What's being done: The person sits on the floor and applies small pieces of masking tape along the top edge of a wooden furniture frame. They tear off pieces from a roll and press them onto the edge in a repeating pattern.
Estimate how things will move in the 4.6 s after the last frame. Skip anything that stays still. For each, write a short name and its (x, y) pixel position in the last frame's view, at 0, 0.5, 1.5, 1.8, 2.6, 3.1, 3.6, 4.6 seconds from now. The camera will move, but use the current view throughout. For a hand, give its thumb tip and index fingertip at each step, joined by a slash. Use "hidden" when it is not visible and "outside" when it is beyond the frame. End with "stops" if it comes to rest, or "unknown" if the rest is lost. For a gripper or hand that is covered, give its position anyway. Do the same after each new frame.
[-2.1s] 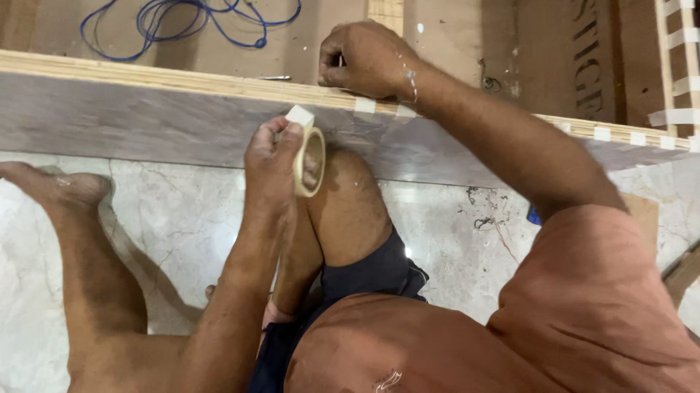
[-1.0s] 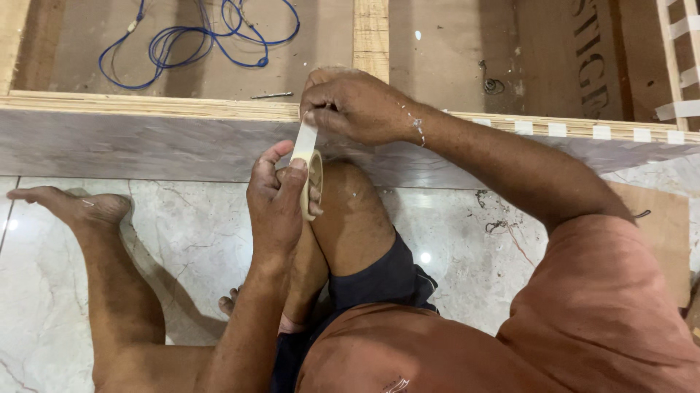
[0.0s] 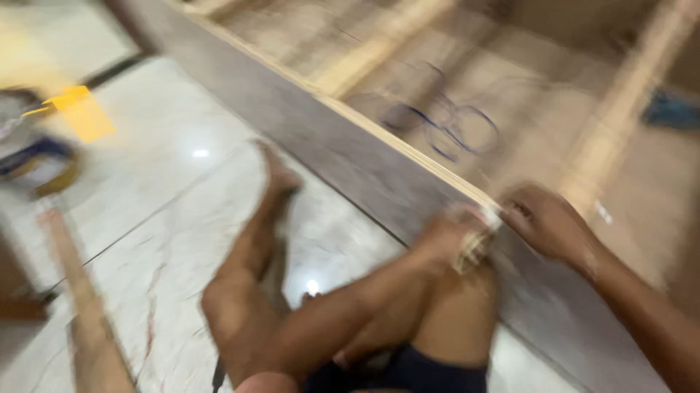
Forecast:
masking tape roll: (474, 249) (465, 243) (415, 234) (436, 221) (436, 227) (436, 229) (439, 234) (406, 222)
left hand: (484, 219)/(484, 218) (478, 209)/(479, 212) (411, 224)/(422, 221) (446, 237)/(453, 218) (451, 194)/(447, 197) (446, 196)/(445, 200) (450, 199)/(445, 209) (409, 221)/(411, 203)
right hand: (504, 211)/(505, 204) (482, 195)/(502, 201) (487, 230)/(513, 175) (448, 233)/(461, 220) (461, 177)/(470, 177) (456, 187)/(452, 174) (455, 203)/(452, 188) (458, 195)/(469, 144)

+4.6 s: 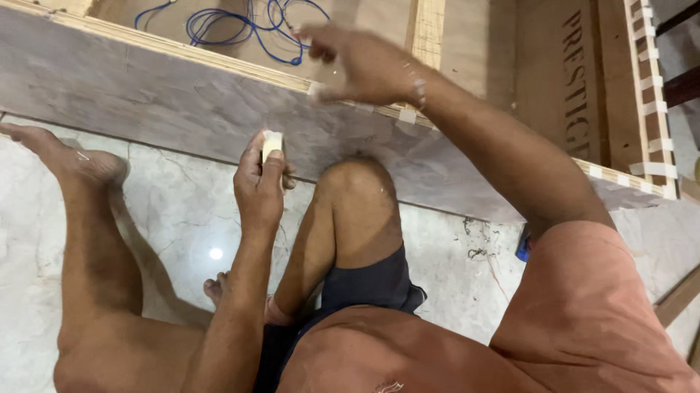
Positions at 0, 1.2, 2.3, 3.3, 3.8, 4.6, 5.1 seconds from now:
masking tape roll: (273, 155) (271, 139) (296, 145) (232, 125) (226, 120) (238, 120) (236, 138)
left hand: (276, 153)/(269, 130) (271, 98)/(267, 103) (271, 109)/(276, 112) (234, 85)/(226, 93) (226, 72)/(218, 83) (225, 76)/(236, 82) (231, 124)/(234, 113)
right hand: (316, 101)/(303, 33) (274, 74)/(282, 55) (271, 95)/(281, 75) (223, 49)/(234, 48) (236, 52)/(234, 19) (220, 61)/(226, 50) (230, 91)/(220, 47)

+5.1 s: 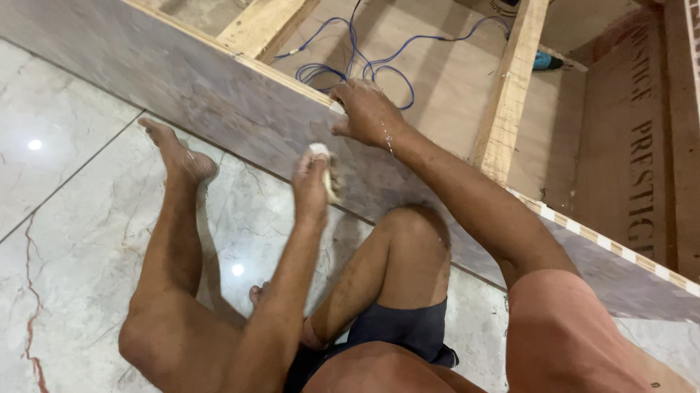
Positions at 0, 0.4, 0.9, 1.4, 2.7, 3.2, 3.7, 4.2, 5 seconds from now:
masking tape roll: (323, 171) (313, 129) (286, 138) (292, 144) (274, 119) (266, 121) (259, 123) (261, 125) (291, 179)
left hand: (324, 159)/(327, 151) (322, 135)/(295, 85) (298, 101)/(284, 111) (292, 107)/(295, 113) (282, 123)/(252, 79) unknown
right hand: (332, 134)/(334, 100) (316, 113)/(328, 114) (301, 84)/(310, 80) (310, 101)/(302, 75) (281, 99)/(292, 99) unknown

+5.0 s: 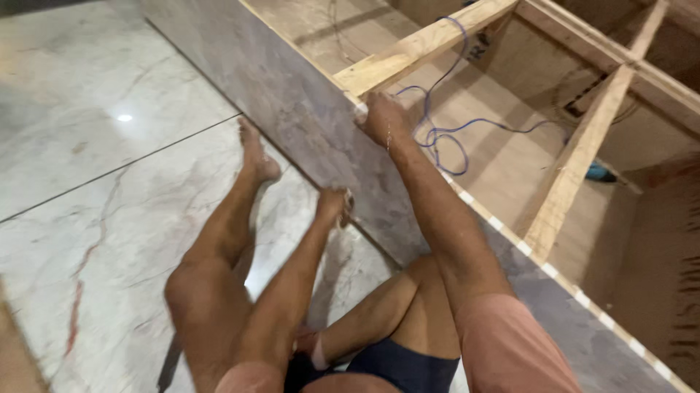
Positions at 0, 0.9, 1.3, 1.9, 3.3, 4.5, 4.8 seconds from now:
masking tape roll: (346, 205) (138, 391) (179, 378) hidden hidden (432, 153) (399, 133)
left hand: (352, 184)/(352, 204) (183, 364)/(162, 351) (210, 359)/(201, 350) (222, 252)/(222, 245) outside (436, 170)/(437, 167) (384, 110)/(396, 118)
right hand: (353, 118)/(367, 97) (466, 316)/(475, 303) (458, 350)/(453, 340) outside/(444, 383) outside outside (404, 390)/outside

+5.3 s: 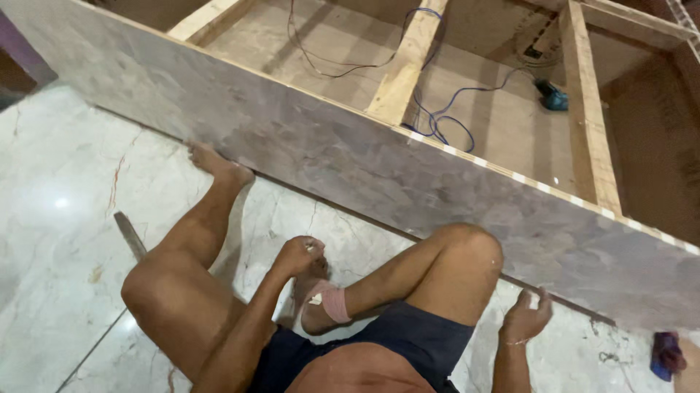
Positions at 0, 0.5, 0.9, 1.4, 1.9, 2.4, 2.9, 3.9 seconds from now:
masking tape roll: (312, 251) (306, 267) (305, 267) (310, 270) (302, 270) (306, 253) (286, 203) (285, 261)
left hand: (328, 247)/(326, 245) (321, 268)/(320, 264) (319, 269)/(317, 268) (326, 272)/(323, 275) (324, 266)/(325, 259) (308, 231)/(315, 227) (270, 196)/(281, 198) (303, 264)/(296, 270)
right hand: (527, 281)/(542, 278) (396, 154)/(399, 113) (381, 143)/(391, 108) (390, 154)/(396, 131) (391, 155)/(399, 130) (397, 142)/(413, 118) (463, 175)/(431, 155) (348, 131)/(353, 113)

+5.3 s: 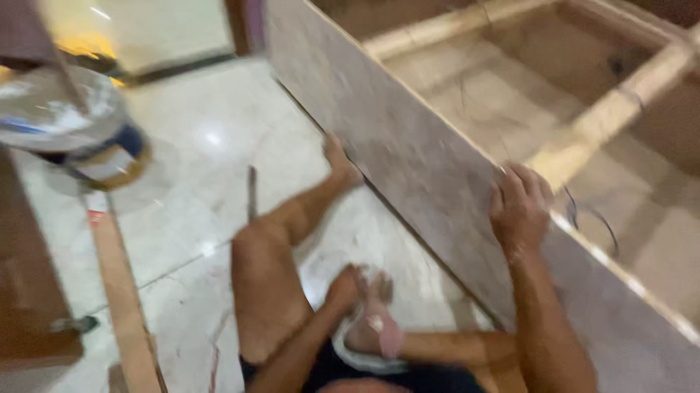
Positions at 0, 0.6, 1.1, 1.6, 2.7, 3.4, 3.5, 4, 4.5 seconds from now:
masking tape roll: (363, 279) (375, 289) (403, 289) (419, 303) (429, 314) (435, 305) stops
left hand: (364, 269)/(364, 261) (380, 283)/(385, 269) (412, 308)/(424, 302) (426, 329)/(433, 331) (416, 293)/(428, 307) (415, 288)/(427, 299) (418, 289)/(428, 299) (422, 287)/(431, 293) (419, 287)/(427, 293)
right hand: (491, 188)/(499, 170) (463, 289)/(466, 290) (449, 294)/(448, 288) (430, 315)/(432, 305) (455, 325)/(449, 311) (449, 327)/(458, 320) stops

